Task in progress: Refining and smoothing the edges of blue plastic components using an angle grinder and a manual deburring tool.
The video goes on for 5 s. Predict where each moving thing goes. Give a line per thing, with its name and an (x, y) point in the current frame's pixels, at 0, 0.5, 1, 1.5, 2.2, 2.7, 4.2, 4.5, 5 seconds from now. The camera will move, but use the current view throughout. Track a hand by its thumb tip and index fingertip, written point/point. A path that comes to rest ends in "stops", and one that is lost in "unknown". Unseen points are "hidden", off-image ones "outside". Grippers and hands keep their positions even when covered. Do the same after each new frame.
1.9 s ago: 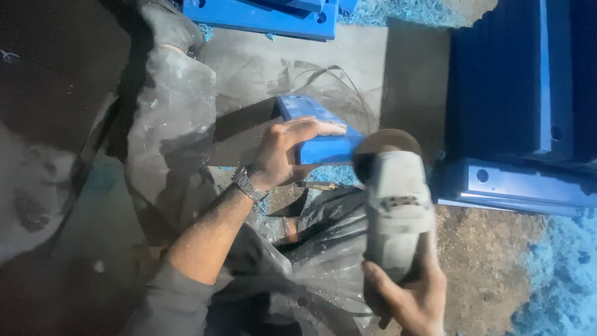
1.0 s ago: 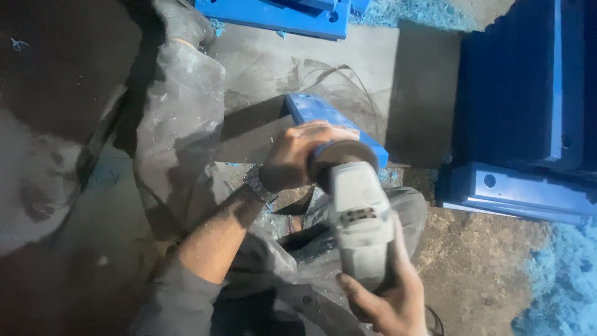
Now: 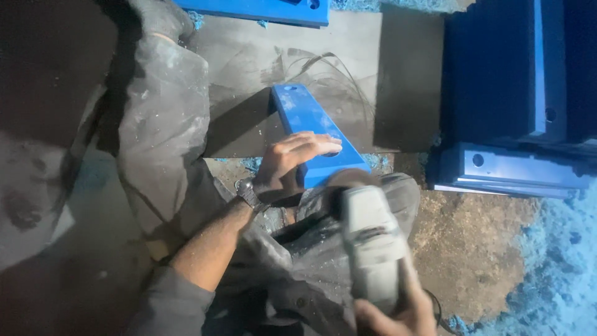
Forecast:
grey angle grinder: (373, 247) (474, 249) (489, 262) (475, 256) (474, 231) (463, 228) (434, 157) (412, 122) (409, 114)
blue plastic plate with two holes: (315, 133) (352, 122) (373, 123) (364, 126) (339, 126) (275, 140) (310, 140) (298, 147) (298, 152)
left hand: (326, 172)/(335, 148) (358, 142)/(371, 117) (385, 126)/(398, 119) (381, 126)/(385, 120) (368, 130)/(373, 121) (315, 141)/(321, 126) (311, 152)/(324, 131) (289, 157)/(302, 139) (290, 168)/(302, 142)
right hand: (358, 303)/(392, 244) (449, 285)/(485, 250) (457, 299)/(495, 268) (447, 293)/(481, 262) (451, 276)/(488, 246) (439, 272)/(470, 246) (431, 198)/(442, 172) (397, 162)/(429, 129) (406, 147)/(414, 122)

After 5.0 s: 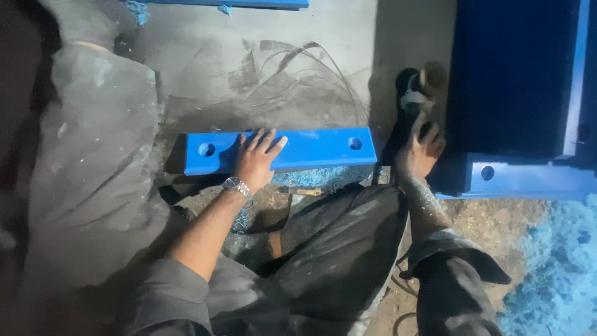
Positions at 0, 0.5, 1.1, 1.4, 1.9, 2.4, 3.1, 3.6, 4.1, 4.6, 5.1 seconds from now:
blue plastic plate with two holes: (282, 150) (280, 151) (275, 154) (273, 154) (272, 149) (275, 151) (272, 153) (277, 154) (287, 149) (314, 138) (306, 139)
small hand deburring tool: (304, 191) (304, 191) (297, 186) (307, 180) (348, 150) (351, 140) (345, 157) (368, 150) (333, 175) (253, 154) (235, 139)
left hand: (272, 169)/(286, 139) (267, 167)/(284, 140) (266, 179)/(269, 139) (260, 182)/(267, 139) (272, 171)/(278, 130) (269, 158)/(279, 130) (283, 176)/(276, 132) (259, 182)/(265, 130) (264, 179)/(259, 138) (238, 168)/(227, 124) (233, 178)/(224, 127)
right hand: (410, 141)/(423, 114) (398, 156)/(411, 130) (299, 197)/(296, 186) (317, 192)/(305, 172) (346, 154)/(349, 150) (348, 145)/(354, 142) (338, 157)/(349, 157) (369, 152)/(377, 155) (323, 179)/(319, 169) (258, 161)/(250, 151) (239, 140)/(238, 133)

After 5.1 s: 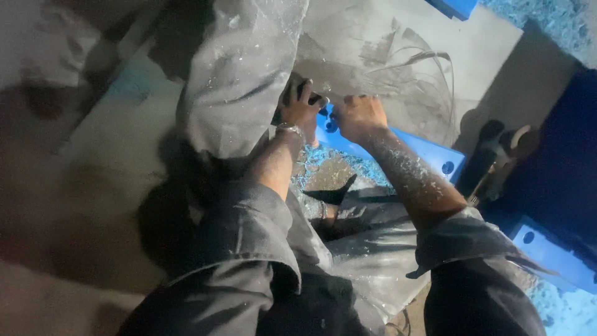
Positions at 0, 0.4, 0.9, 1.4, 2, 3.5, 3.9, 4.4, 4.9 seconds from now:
blue plastic plate with two holes: (387, 146) (389, 146) (387, 149) (390, 146) (401, 156) outside hidden hidden hidden
blue plastic plate with two holes: (558, 259) (558, 259) (558, 259) (558, 259) (558, 259) (558, 259) (558, 259) (558, 274) (543, 267)
small hand deburring tool: (338, 116) (348, 122) (321, 133) (351, 126) (422, 189) (495, 215) (499, 282) hidden hidden
left hand: (312, 149)/(327, 100) (313, 147)/(323, 101) (316, 145)/(328, 102) (317, 150)/(329, 100) (324, 164)/(336, 117) (367, 145)/(363, 139) (365, 176)/(361, 168) (421, 244)/(416, 230) (436, 281)/(431, 267)
right hand: (341, 118)/(340, 112) (346, 122)/(351, 123) (325, 134)/(328, 134) (348, 130)/(366, 130) (445, 176)/(422, 172) (476, 205)/(464, 203) (494, 271)/(480, 264) (509, 271)/(528, 275) (497, 263)/(519, 267)

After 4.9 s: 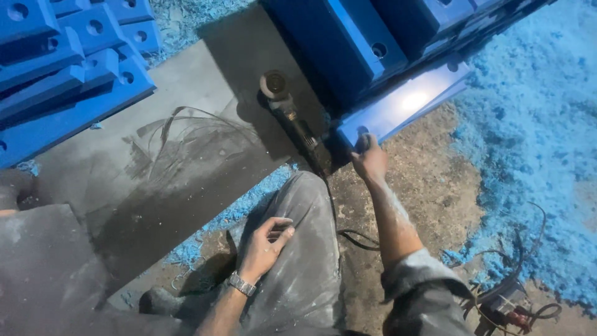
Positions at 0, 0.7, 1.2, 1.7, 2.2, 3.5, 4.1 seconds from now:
blue plastic plate with two holes: (406, 103) (363, 158) (338, 187) (265, 181) (231, 184) (229, 190) (230, 194)
small hand deburring tool: hidden (322, 217) (373, 192) (316, 194) (277, 179) (262, 147) (270, 164)
left hand: (292, 231)/(290, 223) (307, 201)/(299, 199) (282, 220)/(271, 219) (171, 223)/(168, 221) (154, 220)/(136, 221) (215, 209)/(202, 178) (223, 210)/(205, 180)
right hand: (351, 152)/(364, 137) (311, 224)/(322, 200) (383, 169)/(379, 178) (310, 171)/(313, 177) (270, 172)/(270, 177) (264, 152)/(268, 150) (268, 171)/(275, 168)

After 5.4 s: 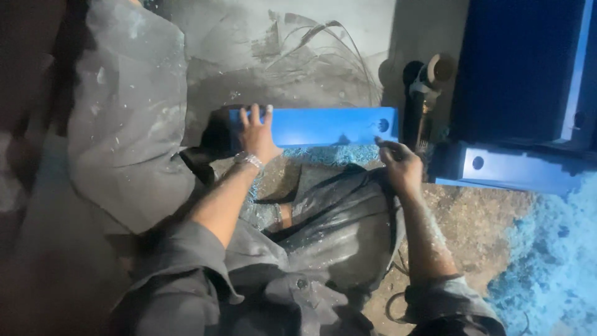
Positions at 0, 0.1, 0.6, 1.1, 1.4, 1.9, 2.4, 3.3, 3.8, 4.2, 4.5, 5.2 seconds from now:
grey angle grinder: (424, 103) (424, 103) (424, 103) (424, 103) (424, 103) (424, 103) (424, 103) (424, 103) (438, 103) (439, 100) (437, 100) (468, 130)
blue plastic plate with two holes: (314, 127) (321, 126) (331, 118) (327, 119) (330, 121) (326, 120) (334, 125) (332, 126) (340, 124) (340, 123) (341, 124) (343, 106)
small hand deburring tool: (392, 147) (369, 146) (266, 113) (270, 113) (263, 128) (260, 110) (290, 169) (303, 167) stops
left hand: (282, 151)/(270, 106) (286, 150)/(280, 109) (260, 145)/(257, 97) (261, 148)/(257, 96) (261, 144)/(253, 98) (260, 148)/(249, 97) (264, 151)/(253, 102) (266, 135)/(262, 132) (281, 133)/(276, 124) (273, 142)/(268, 137) (294, 156)/(301, 121) (265, 112)/(275, 92)
right hand: (383, 149)/(383, 144) (363, 148)/(364, 141) (281, 119)/(275, 112) (284, 119)/(283, 116) (273, 133)/(278, 134) (270, 113)/(282, 107) (291, 179)/(295, 165) (391, 128)/(395, 131) (426, 133)/(442, 134) (421, 119)/(451, 116) (423, 116)/(454, 112) (469, 158)/(437, 140)

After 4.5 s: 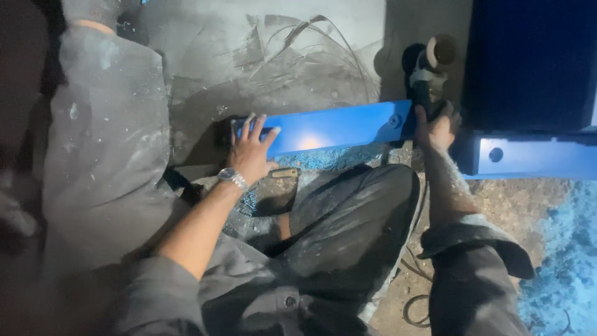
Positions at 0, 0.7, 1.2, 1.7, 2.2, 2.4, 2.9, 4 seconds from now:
grey angle grinder: (429, 89) (454, 130) (454, 138) (434, 141) (411, 141) (368, 143) (435, 141) (393, 154)
blue plastic plate with two holes: (323, 128) (319, 111) (309, 112) (304, 118) (298, 118) (302, 118) (297, 117) (292, 117)
left hand: (276, 167)/(278, 130) (237, 127)/(243, 106) (226, 135)/(228, 116) (262, 136)/(263, 116) (261, 136)/(262, 116) (261, 136)/(262, 116) (256, 137)/(257, 116) (232, 135)/(234, 117)
right hand: (415, 107)/(449, 100) (457, 162)/(423, 141) (441, 161)/(441, 141) (419, 159)/(441, 134) (401, 161)/(425, 131) (361, 170)/(388, 134) (422, 159)/(445, 131) (379, 165)/(397, 139)

